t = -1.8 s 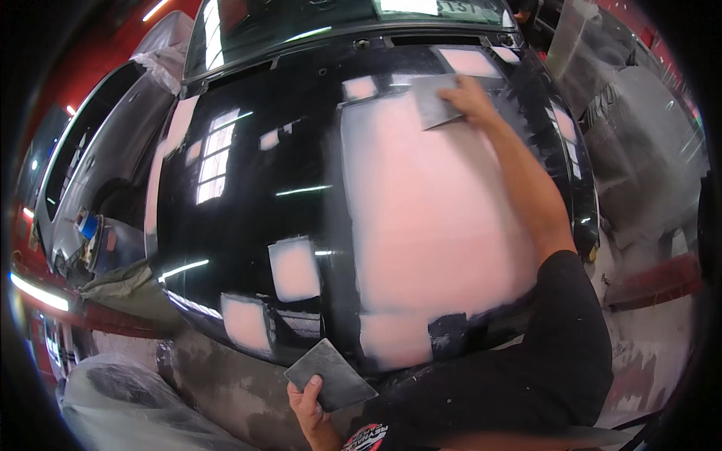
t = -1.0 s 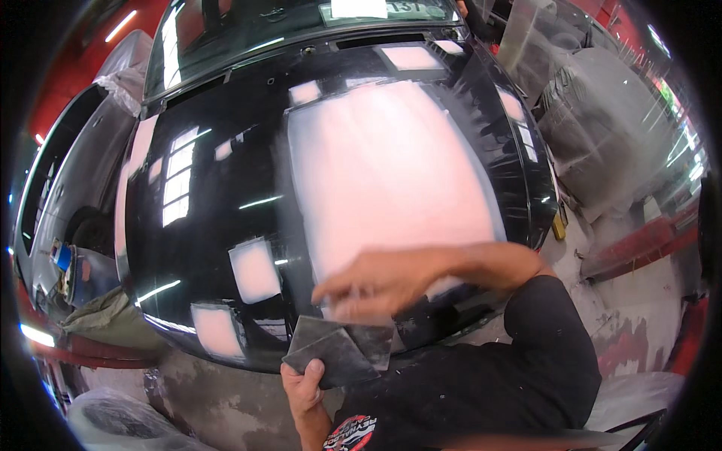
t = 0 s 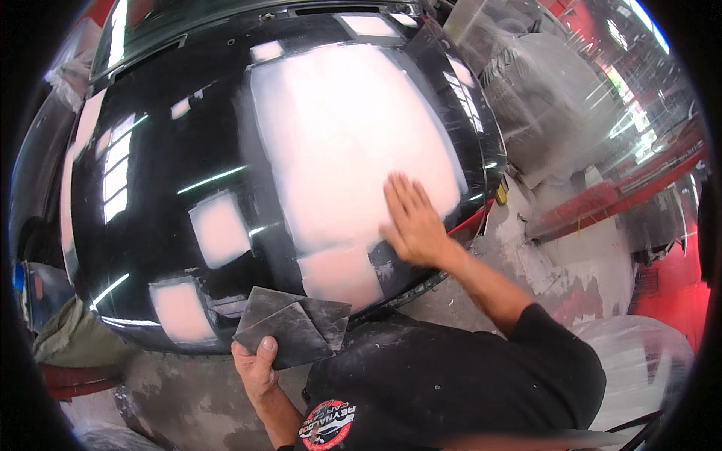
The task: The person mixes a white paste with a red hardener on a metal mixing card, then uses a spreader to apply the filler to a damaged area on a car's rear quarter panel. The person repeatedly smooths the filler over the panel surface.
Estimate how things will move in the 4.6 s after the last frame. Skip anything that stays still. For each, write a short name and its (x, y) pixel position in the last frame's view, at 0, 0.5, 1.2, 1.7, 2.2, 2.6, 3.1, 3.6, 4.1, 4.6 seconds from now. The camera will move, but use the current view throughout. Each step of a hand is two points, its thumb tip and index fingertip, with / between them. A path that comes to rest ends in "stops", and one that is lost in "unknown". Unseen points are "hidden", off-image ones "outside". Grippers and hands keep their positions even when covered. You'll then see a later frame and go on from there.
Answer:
square metal mixing card: (285, 336) (269, 331) (277, 345) (280, 337) (262, 351) (262, 363) (264, 384) (251, 372) (257, 386) (266, 392)
rectangular metal spreader: (305, 315) (281, 305) (291, 324) (296, 316) (272, 328) (275, 341) (280, 365) (265, 351) (259, 365) (279, 371)
left hand: (266, 343)/(261, 316) (250, 337)/(241, 315) (257, 351)/(248, 328) (262, 339)/(260, 315) (244, 357)/(235, 336) (243, 369)/(232, 346) (246, 388)/(239, 364) (231, 374)/(225, 353) (237, 394)/(226, 374) (245, 398)/(235, 376)
right hand: (383, 227)/(391, 184) (325, 44)/(343, 25) (324, 96)/(334, 71) (362, 221)/(372, 179) (282, 47)/(300, 30) (298, 96)/(315, 71) (334, 198)/(347, 158) (339, 219)/(351, 177) (273, 75)/(291, 51) (317, 178)/(328, 139)

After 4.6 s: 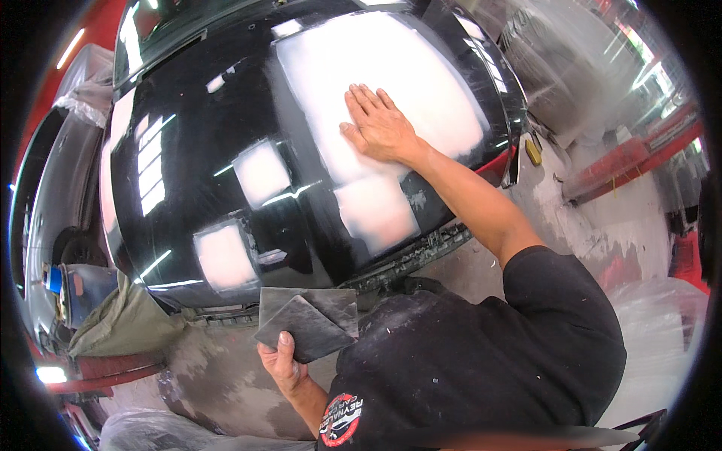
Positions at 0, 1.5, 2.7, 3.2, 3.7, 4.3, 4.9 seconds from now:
square metal mixing card: (303, 330) (316, 331) (328, 286) (332, 291) (327, 301) (326, 268) (325, 288)
rectangular metal spreader: (317, 308) (329, 309) (332, 261) (344, 267) (341, 279) (332, 245) (335, 265)
left hand: (282, 336)/(273, 315) (294, 335)/(290, 317) (308, 288)/(299, 276) (309, 295)/(303, 276) (304, 303)/(300, 284) (306, 271)/(300, 256) (303, 293)/(295, 274)
right hand: (347, 126)/(353, 93) (347, 131)/(354, 96) (329, 19)/(343, 5) (364, 60)/(370, 41) (404, 124)/(409, 92) (324, 24)/(334, 10) (344, 46)/(351, 29)

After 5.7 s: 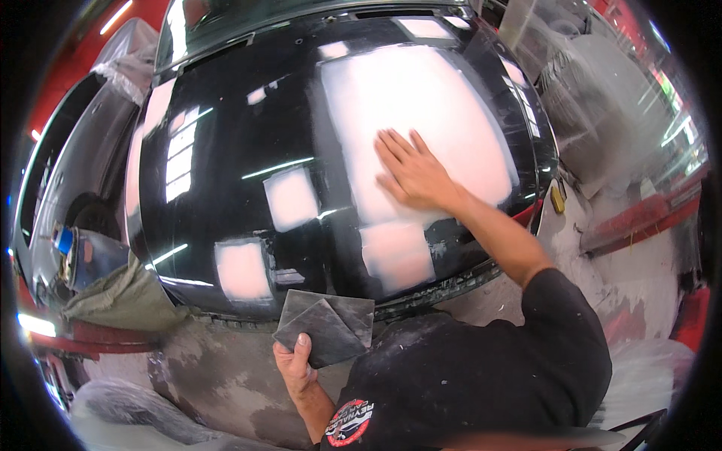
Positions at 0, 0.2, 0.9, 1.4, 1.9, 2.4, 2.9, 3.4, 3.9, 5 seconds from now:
square metal mixing card: (322, 335) (323, 349) (334, 363) (319, 362) (333, 339) (254, 373) (192, 421) (152, 376) (145, 317) (91, 273)
rectangular metal spreader: (335, 315) (333, 328) (350, 343) (330, 340) (348, 317) (250, 349) (181, 400) (143, 357) (142, 305) (87, 272)
left hand: (301, 337)/(296, 320) (304, 354)/(295, 337) (316, 365)/(312, 351) (305, 363)/(304, 351) (315, 340)/(311, 325) (226, 386)/(225, 359) (176, 423)/(181, 406) (145, 382)/(145, 374) (137, 315)/(141, 313) (86, 282)/(89, 282)
right hand: (384, 177)/(383, 142) (327, 104)/(335, 77) (396, 179)/(393, 145) (438, 248)/(441, 207) (368, 214)/(369, 166) (341, 349)/(328, 330) (271, 416)/(272, 413) (201, 370)/(200, 358) (162, 307)/(164, 309) (75, 222)/(77, 223)

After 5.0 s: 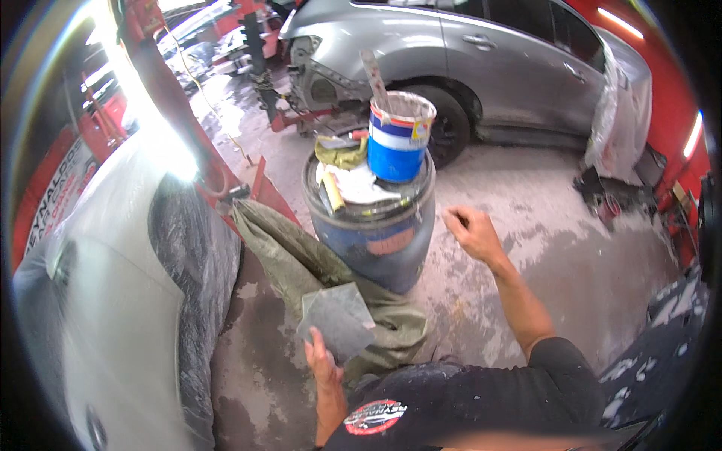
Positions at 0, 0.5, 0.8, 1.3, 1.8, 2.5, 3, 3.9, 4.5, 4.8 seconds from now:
square metal mixing card: (337, 327) (339, 329) (362, 277) (376, 193) (382, 186) (379, 170) (377, 154) (376, 116) (388, 131) (393, 137)
rectangular metal spreader: (337, 303) (332, 301) (346, 255) (355, 168) (358, 164) (355, 149) (354, 142) (352, 103) (374, 105) (371, 112)
long metal stirring stick: (376, 82) (373, 80) (375, 90) (397, 82) (387, 104) (410, 60) (412, 53) (398, 14) (433, 65) (429, 72)
left hand: (312, 326)/(318, 317) (318, 338)/(319, 326) (348, 289)/(337, 282) (372, 201)/(353, 202) (375, 192)/(356, 194) (368, 173)/(350, 177) (366, 154)/(351, 156) (357, 105)/(349, 103) (368, 130)/(361, 121) (372, 135)/(364, 129)
right hand: (447, 216)/(447, 215) (376, 88)/(383, 78) (367, 90)/(372, 97) (389, 67)/(385, 78) (383, 102)/(384, 108) (418, 29)/(411, 37) (428, 25)/(421, 30) outside (463, 41)/(447, 43) (450, 46)/(448, 42)

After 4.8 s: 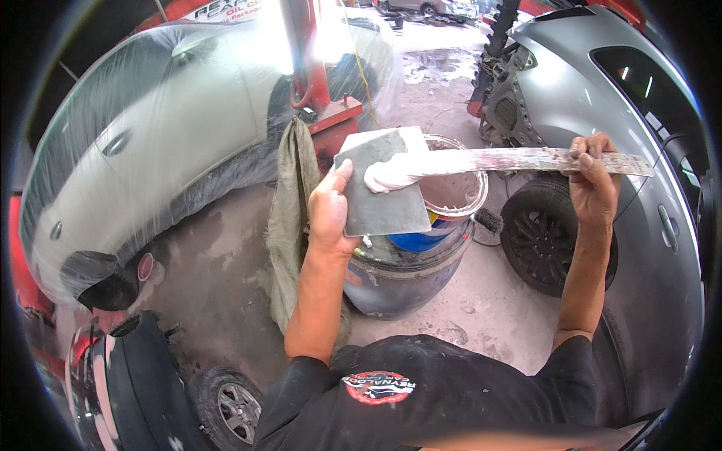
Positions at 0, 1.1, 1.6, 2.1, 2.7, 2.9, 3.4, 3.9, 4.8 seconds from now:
square metal mixing card: (381, 187) (348, 205) (412, 304) (406, 302) (369, 305) (363, 318) (330, 326) (281, 334) (276, 380)
rectangular metal spreader: (387, 142) (369, 164) (439, 254) (471, 269) (394, 279) (381, 277) (315, 295) (265, 299) (268, 345)
long metal stirring stick: (510, 161) (507, 148) (457, 134) stops
red hardener tube: hidden hidden hidden (484, 200) (484, 200) (497, 195) (526, 185) (548, 177) (303, 354)
left hand: (345, 162)/(364, 152) (309, 191)/(332, 175) (386, 285)/(416, 261) (397, 278)/(417, 265) (353, 281)/(371, 279) (346, 293)/(359, 289) (303, 317)/(315, 305) (252, 331)/(267, 317) (246, 373)/(261, 361)
right hand: (585, 160)/(593, 153) (535, 116)/(531, 119) (470, 222)/(451, 203) (474, 271)/(471, 252) (434, 254)/(421, 260) (508, 200)/(502, 195) (473, 145)/(469, 137) (552, 184)/(542, 179) (341, 371)/(333, 347)

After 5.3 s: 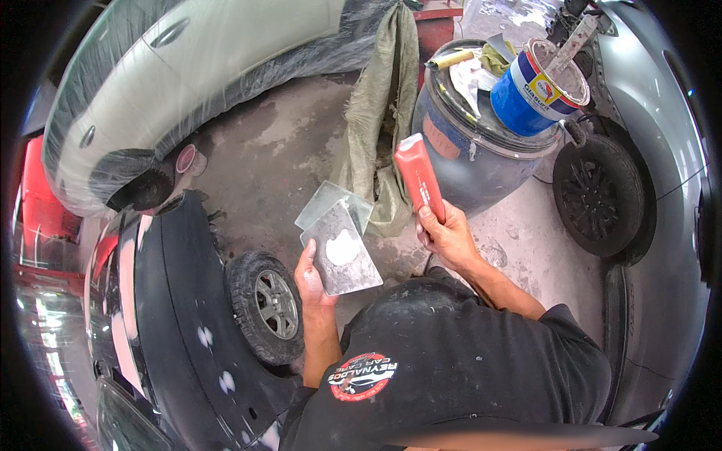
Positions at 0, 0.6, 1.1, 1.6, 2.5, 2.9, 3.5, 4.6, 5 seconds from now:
square metal mixing card: (341, 250) (345, 256) (353, 262) (354, 264) (357, 268) (376, 278) (396, 293) (406, 292) (406, 293)
rectangular metal spreader: (335, 207) (341, 211) (350, 219) (351, 221) (353, 223) (366, 227) (379, 234) (391, 234) (389, 233)
red hardener tube: (421, 183) (428, 219) (422, 245) (425, 248) (434, 273) (423, 278) (399, 293) (423, 275) (412, 282)
left hand: (308, 241)/(326, 227) (314, 246)/(332, 232) (320, 253)/(338, 238) unknown
right hand: (421, 210)/(415, 210) (424, 231)/(422, 217) (420, 244)/(411, 247) (440, 232)/(422, 253) (443, 264)/(423, 235) (434, 257)/(430, 259) (430, 269)/(424, 263) (462, 237)/(459, 253) (447, 242)/(450, 246)

